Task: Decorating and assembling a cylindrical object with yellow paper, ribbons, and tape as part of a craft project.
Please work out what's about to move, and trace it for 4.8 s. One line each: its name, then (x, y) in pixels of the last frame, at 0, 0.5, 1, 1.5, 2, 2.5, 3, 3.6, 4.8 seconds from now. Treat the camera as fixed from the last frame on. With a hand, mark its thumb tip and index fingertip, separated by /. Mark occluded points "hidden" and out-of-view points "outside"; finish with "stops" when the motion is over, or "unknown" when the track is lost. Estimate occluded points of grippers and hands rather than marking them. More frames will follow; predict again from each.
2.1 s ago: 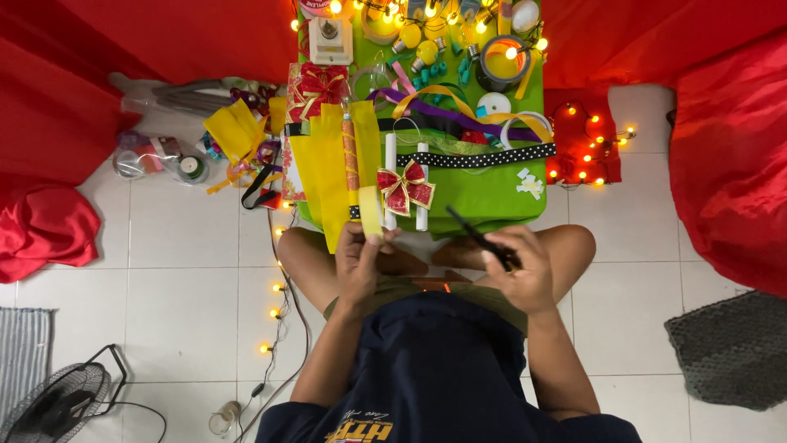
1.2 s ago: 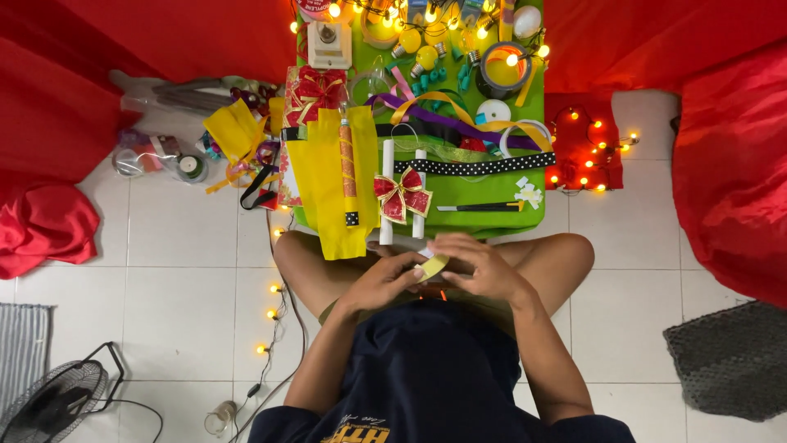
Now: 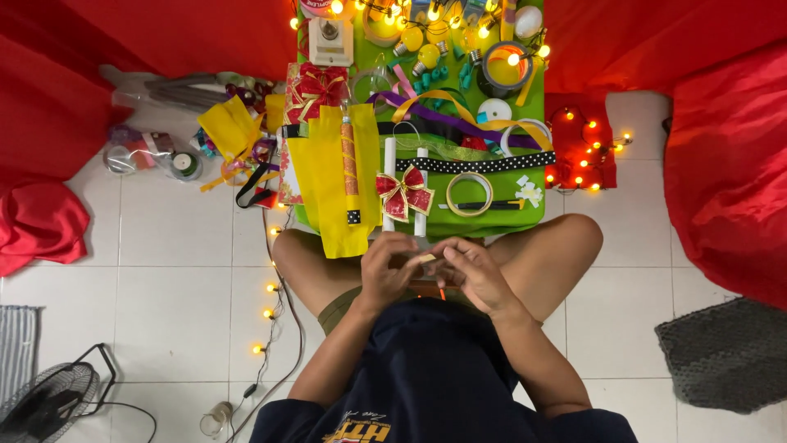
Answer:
small piece of tape: (424, 258) (433, 260) (433, 255) (436, 257) (459, 245) (454, 246) (450, 242) (429, 240) hidden
red bow with gold trim: (403, 193) (403, 193) (403, 193) (403, 193) (403, 193) (412, 194) (412, 199) (414, 222) (421, 237)
left hand: (426, 253)/(416, 248) (429, 261)/(414, 245) (430, 257)/(420, 240) (438, 260)/(428, 241) (397, 203)/(376, 174) (394, 195)/(390, 172) (396, 201)/(401, 190) (406, 234)/(412, 209) (410, 245)/(421, 213)
right hand: (448, 251)/(435, 251) (443, 273)/(441, 256) (444, 262)/(452, 244) (444, 260)/(453, 245) (465, 249)/(474, 235) (459, 248)/(466, 236) (456, 246)/(462, 232) (438, 243)/(440, 226) (436, 239)/(453, 236)

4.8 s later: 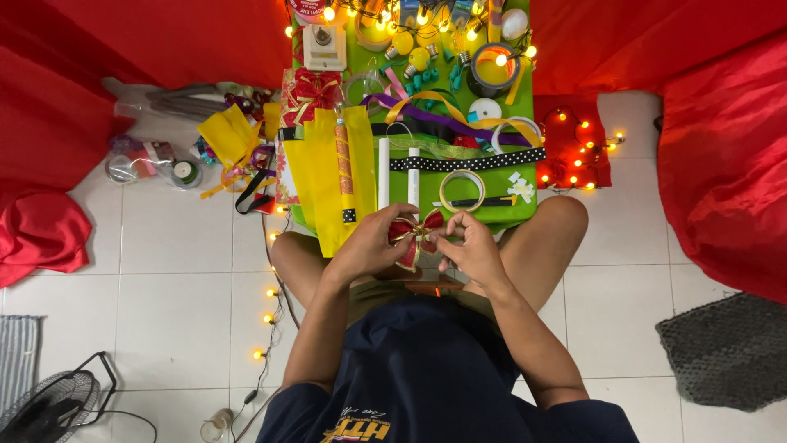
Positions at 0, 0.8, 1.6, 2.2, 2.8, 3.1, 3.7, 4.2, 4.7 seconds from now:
red bow with gold trim: (417, 234) (418, 234) (416, 238) (441, 232) (450, 211) (445, 199) (440, 193) stops
orange wrapped candle tube with clear bulb: (344, 160) (344, 160) (344, 160) (335, 148) (336, 152) (361, 180) (418, 197) (428, 196) (431, 197)
left hand: (406, 243)/(417, 211) (406, 245)/(416, 213) (411, 249)/(417, 221) (343, 159)/(321, 150) (341, 164)/(328, 153) (361, 208)/(361, 180) (419, 230)/(408, 200) (428, 228)/(415, 198) (427, 227)/(416, 202)
right hand: (432, 237)/(449, 234) (435, 238)/(444, 231) (422, 244)/(434, 231) (449, 233)/(459, 226) (486, 221)/(480, 211) (484, 216)/(470, 197) (461, 215)/(454, 188) (452, 221)/(449, 193) (445, 227)/(449, 197)

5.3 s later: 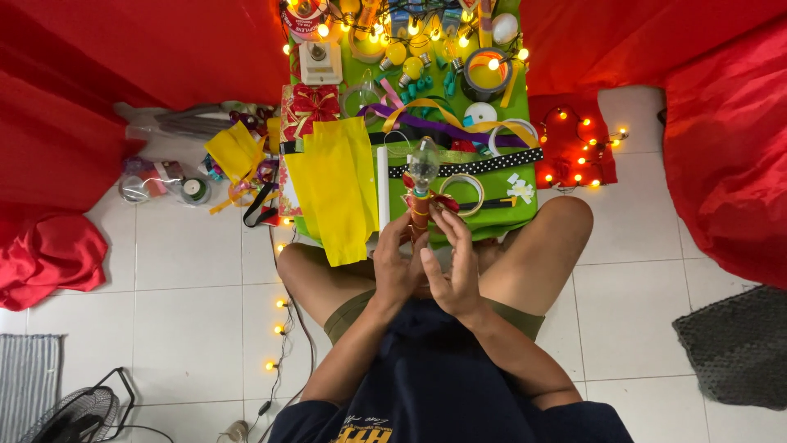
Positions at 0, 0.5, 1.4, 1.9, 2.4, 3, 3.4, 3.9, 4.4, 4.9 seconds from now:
red bow with gold trim: (428, 197) (431, 207) (443, 218) (443, 219) (443, 220) (442, 217) (460, 202) (436, 197) (402, 143) (379, 39)
orange wrapped candle tube with clear bulb: (419, 209) (434, 218) (460, 230) (461, 231) (462, 231) (462, 226) (485, 201) (450, 184) (399, 122) (378, 10)
left hand: (428, 234)/(410, 210) (433, 237)/(420, 219) (452, 258)/(436, 221) (456, 259)/(444, 223) (456, 259)/(450, 227) (456, 260)/(449, 226) (449, 268)/(439, 233) (430, 246)/(423, 220) (395, 185)/(383, 174) (369, 172)/(333, 147)
right hand: (426, 251)/(443, 211) (422, 244)/(449, 212) (452, 247)/(479, 221) (453, 250)/(479, 227) (453, 249)/(479, 230) (450, 246)/(471, 229) (475, 225)/(494, 206) (454, 208)/(453, 177) (406, 102)/(408, 85) outside

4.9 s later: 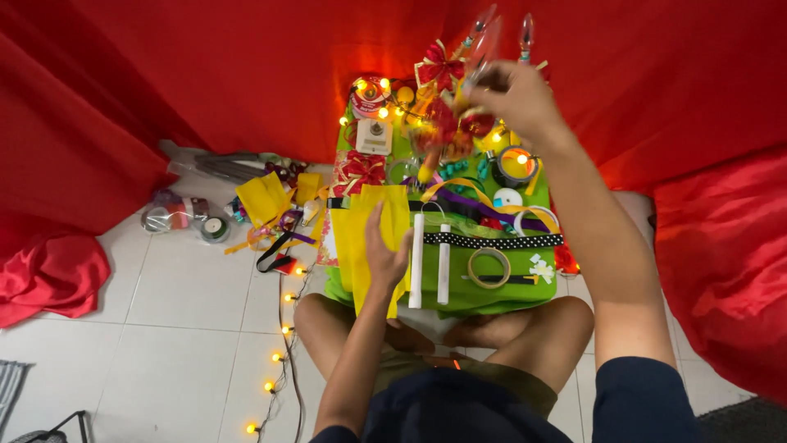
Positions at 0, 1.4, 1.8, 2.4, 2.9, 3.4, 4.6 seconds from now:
red bow with gold trim: (450, 126) (422, 79) (422, 77) (423, 77) (420, 74) (428, 73) (428, 73)
orange wrapped candle tube with clear bulb: (456, 105) (429, 65) (429, 63) (431, 61) (428, 60) (433, 82) (433, 82)
left hand: (411, 233)/(382, 205) (380, 253)/(369, 240) (379, 252)/(368, 241) (378, 255)/(369, 242) (378, 255)/(368, 241) (378, 256)/(367, 241) (371, 258)/(360, 240)
right hand: (472, 95)/(470, 85) (434, 55)/(436, 50) (434, 53)/(444, 38) (435, 50)/(447, 33) (434, 48)/(451, 15) (458, 21)/(460, 2) (522, 286)/(538, 265)

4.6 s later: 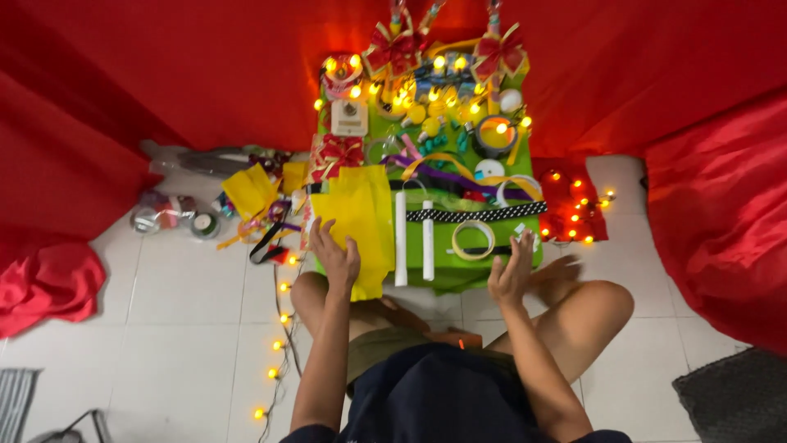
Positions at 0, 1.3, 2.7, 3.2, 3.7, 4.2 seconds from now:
long white tube: (401, 239) (396, 230) (407, 259) (428, 285) (430, 284) (433, 295)
left hand: (348, 238)/(336, 221) (403, 236)/(389, 225) (404, 271)/(412, 249) (382, 284)/(382, 262) (382, 293)/(384, 251) (387, 296)/(389, 254)
right hand: (496, 255)/(511, 234) (503, 254)/(517, 234) (445, 292)/(433, 276) (471, 303)/(481, 272) (494, 296)/(499, 285) (488, 306)/(497, 291)

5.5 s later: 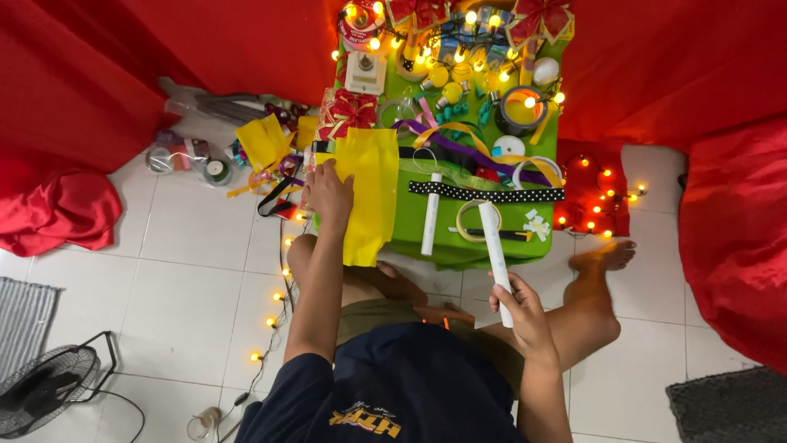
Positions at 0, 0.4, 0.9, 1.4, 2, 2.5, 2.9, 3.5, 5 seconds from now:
long white tube: (497, 263) (499, 261) (497, 256) (465, 210) (528, 199) (546, 200) (478, 156) (414, 158) (367, 193)
yellow sheet: (364, 206) (366, 204) (371, 201) (406, 238) (393, 300) (387, 309) (292, 271) (239, 268) (359, 267)
yellow sheet: (378, 170) (379, 168) (390, 160) (420, 249) (435, 232) (449, 229) (394, 219) (372, 168) (380, 162)
left hand: (352, 178)/(334, 164) (352, 170)/(349, 167) (356, 173)/(353, 169) (385, 231)/(386, 228) (387, 271)/(389, 268) (383, 295)/(382, 299) (301, 300)/(306, 264) (259, 286)/(265, 250) (352, 244)/(361, 245)
right hand: (495, 286)/(489, 273) (497, 285)/(491, 273) (492, 279)/(489, 266) (445, 221)/(444, 226) (468, 230)/(501, 224) (482, 224)/(515, 221) (425, 190)/(455, 186) (395, 162)/(402, 152) (437, 262)/(425, 227)

